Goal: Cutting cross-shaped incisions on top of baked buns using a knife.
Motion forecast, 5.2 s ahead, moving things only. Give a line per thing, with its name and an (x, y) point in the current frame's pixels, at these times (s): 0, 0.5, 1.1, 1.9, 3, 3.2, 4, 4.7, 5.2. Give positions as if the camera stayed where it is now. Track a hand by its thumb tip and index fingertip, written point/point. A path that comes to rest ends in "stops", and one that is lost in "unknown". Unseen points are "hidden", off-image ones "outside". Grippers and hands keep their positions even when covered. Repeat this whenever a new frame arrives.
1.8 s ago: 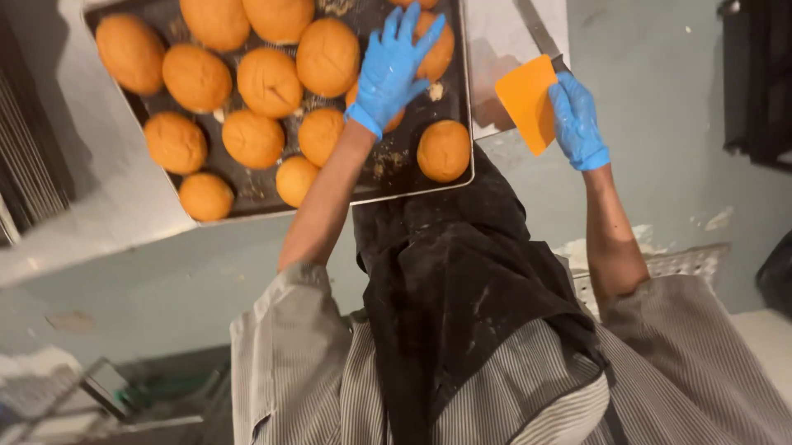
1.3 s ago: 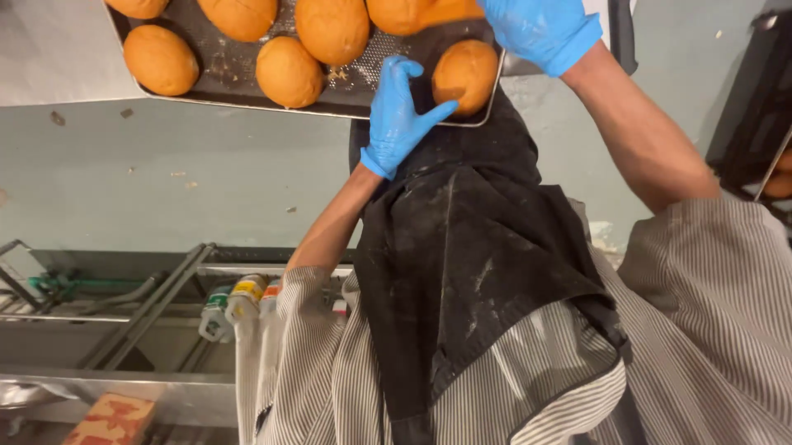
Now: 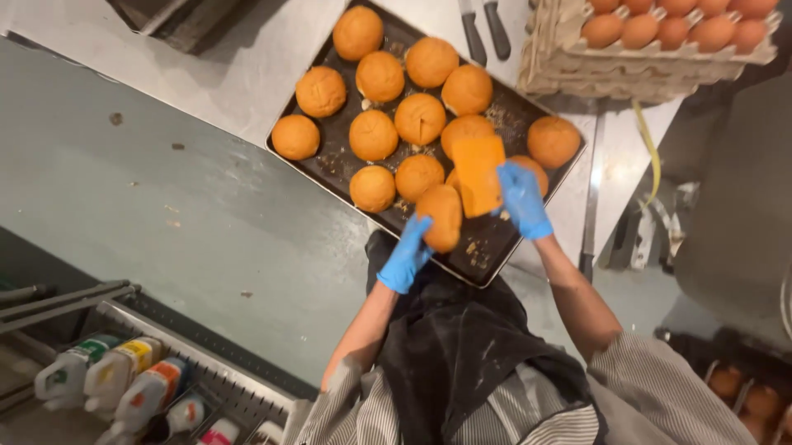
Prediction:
orange plastic scraper: (479, 174) (469, 12) (465, 4) hidden hidden hidden hidden hidden hidden
long serrated bread knife: (594, 185) (594, 185) (594, 185) (594, 185) (594, 185) (594, 185) (577, 266) (450, 115) (447, 119)
black-handled knife: (470, 25) (470, 25) (526, 66) (452, 164) hidden hidden hidden hidden hidden
round golden bun: (438, 218) (394, 151) (401, 101) (437, 130) (410, 149) (416, 143) (454, 154) (423, 105) (429, 103)
left hand: (435, 223)/(437, 205) (348, 165)/(385, 149) (358, 105)/(394, 90) (408, 112)/(448, 118) (363, 139)/(388, 125) (365, 137)/(389, 124) (408, 135)/(444, 137) (391, 84)/(414, 77) (402, 82)/(426, 76)
right hand: (499, 169)/(493, 180) (478, 34)/(473, 43) (534, 81)/(537, 79) (436, 233)/(461, 202) (501, 120)/(501, 122) unknown

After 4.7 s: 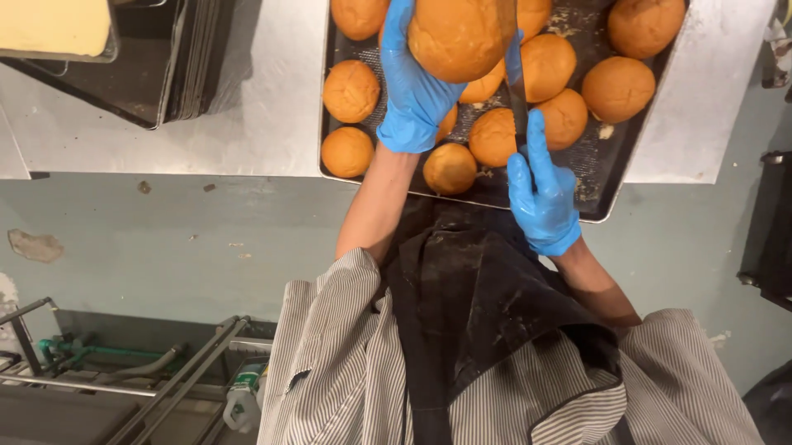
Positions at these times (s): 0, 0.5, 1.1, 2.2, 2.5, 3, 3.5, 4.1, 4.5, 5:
long serrated bread knife: (514, 68) (513, 71) (471, 62) (421, 63) (441, 104) (444, 40) (464, 41) (457, 53) (436, 42) (437, 19)
round golden bun: (459, 33) (469, 28) (432, 14) outside (385, 3) (406, 8) (425, 5) (415, 4) (383, 0) outside
left hand: (404, 5)/outside outside outside outside outside (340, 0)/outside outside outside outside outside
right hand: (517, 155)/(539, 111) (514, 159)/(534, 115) (500, 167)/(506, 127) (469, 146)/(464, 103) (552, 199)/(541, 168) (477, 136)/(482, 84) (482, 134)/(491, 82) (491, 169)/(498, 123) (476, 145)/(477, 95) (473, 133)/(476, 76)

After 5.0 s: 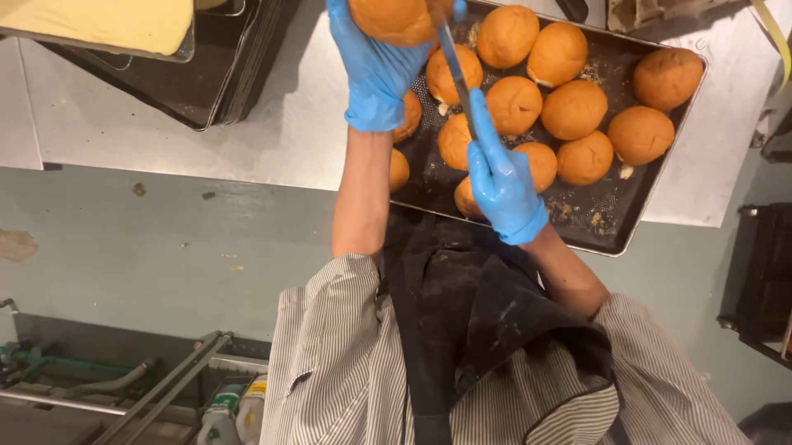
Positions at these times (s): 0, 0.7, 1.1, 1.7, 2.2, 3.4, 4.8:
long serrated bread knife: (450, 52) (448, 55) (445, 66) (546, 72) (488, 61) (477, 76) (458, 82)
round golden bun: (398, 12) (409, 12) (401, 16) (383, 1) (432, 24) (426, 28) hidden
left hand: outside outside outside outside (384, 7)/outside (379, 9)/outside unknown
right hand: (475, 157)/(481, 105) (471, 155)/(478, 105) (470, 156)/(473, 110) (553, 212)/(565, 175) (490, 162)/(507, 106) (497, 183)/(507, 134) (475, 165)/(481, 116)

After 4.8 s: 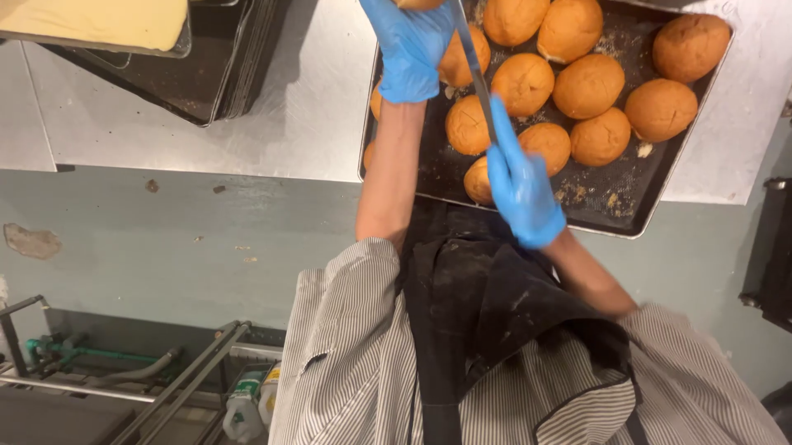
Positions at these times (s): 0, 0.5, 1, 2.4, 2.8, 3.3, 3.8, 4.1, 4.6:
long serrated bread knife: (471, 56) (478, 53) (629, 226) outside (730, 124) (589, 50) (515, 13) (507, 16) (487, 62)
round golden bun: hidden hidden outside (619, 233) stops
round golden bun: (691, 46) (691, 46) hidden outside outside (753, 114) (601, 24) hidden hidden
right hand: (490, 146)/(497, 92) (491, 148)/(503, 97) (634, 327)/(658, 288) (731, 302)/(790, 288) (666, 232)/(715, 193) (546, 204)/(589, 157) (504, 171)/(530, 121) (503, 181)/(524, 127) (489, 161)/(509, 102)

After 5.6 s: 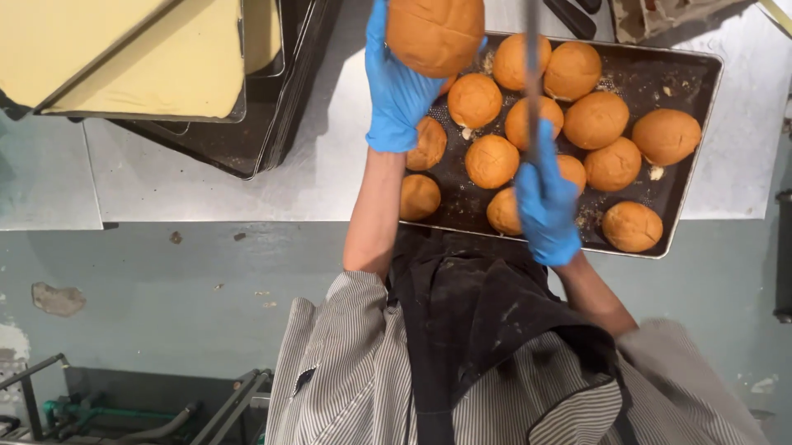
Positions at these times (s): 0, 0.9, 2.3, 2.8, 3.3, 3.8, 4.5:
long serrated bread knife: (532, 62) (466, 75) (467, 128) (498, 73) (482, 79) (476, 83) (471, 85)
round golden bun: (434, 28) (430, 39) hidden (432, 46) (454, 54) (443, 48) (435, 48)
right hand: (525, 177)/(539, 134) (486, 169)/(493, 121) (519, 228)/(519, 197) (507, 169)/(518, 125) (493, 166)/(504, 117) (493, 176)/(501, 132) (487, 167)/(495, 123)

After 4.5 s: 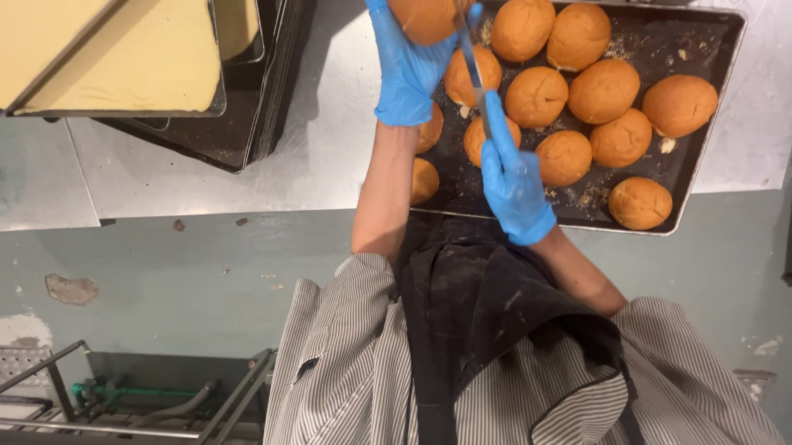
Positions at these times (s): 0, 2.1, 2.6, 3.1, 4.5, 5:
long serrated bread knife: (470, 56) (676, 252) (785, 212) (737, 188) (579, 54) (553, 50)
round golden bun: (429, 12) (616, 7) hidden hidden (782, 43) (782, 43)
round golden bun: (578, 36) (578, 36) (578, 36) (592, 66) (557, 15) (545, 6)
right hand: (488, 146)/(497, 98) (644, 318)/(670, 295) (698, 304)/(738, 286) (685, 283)/(715, 254) (578, 170)/(602, 122) (563, 164)/(578, 115)

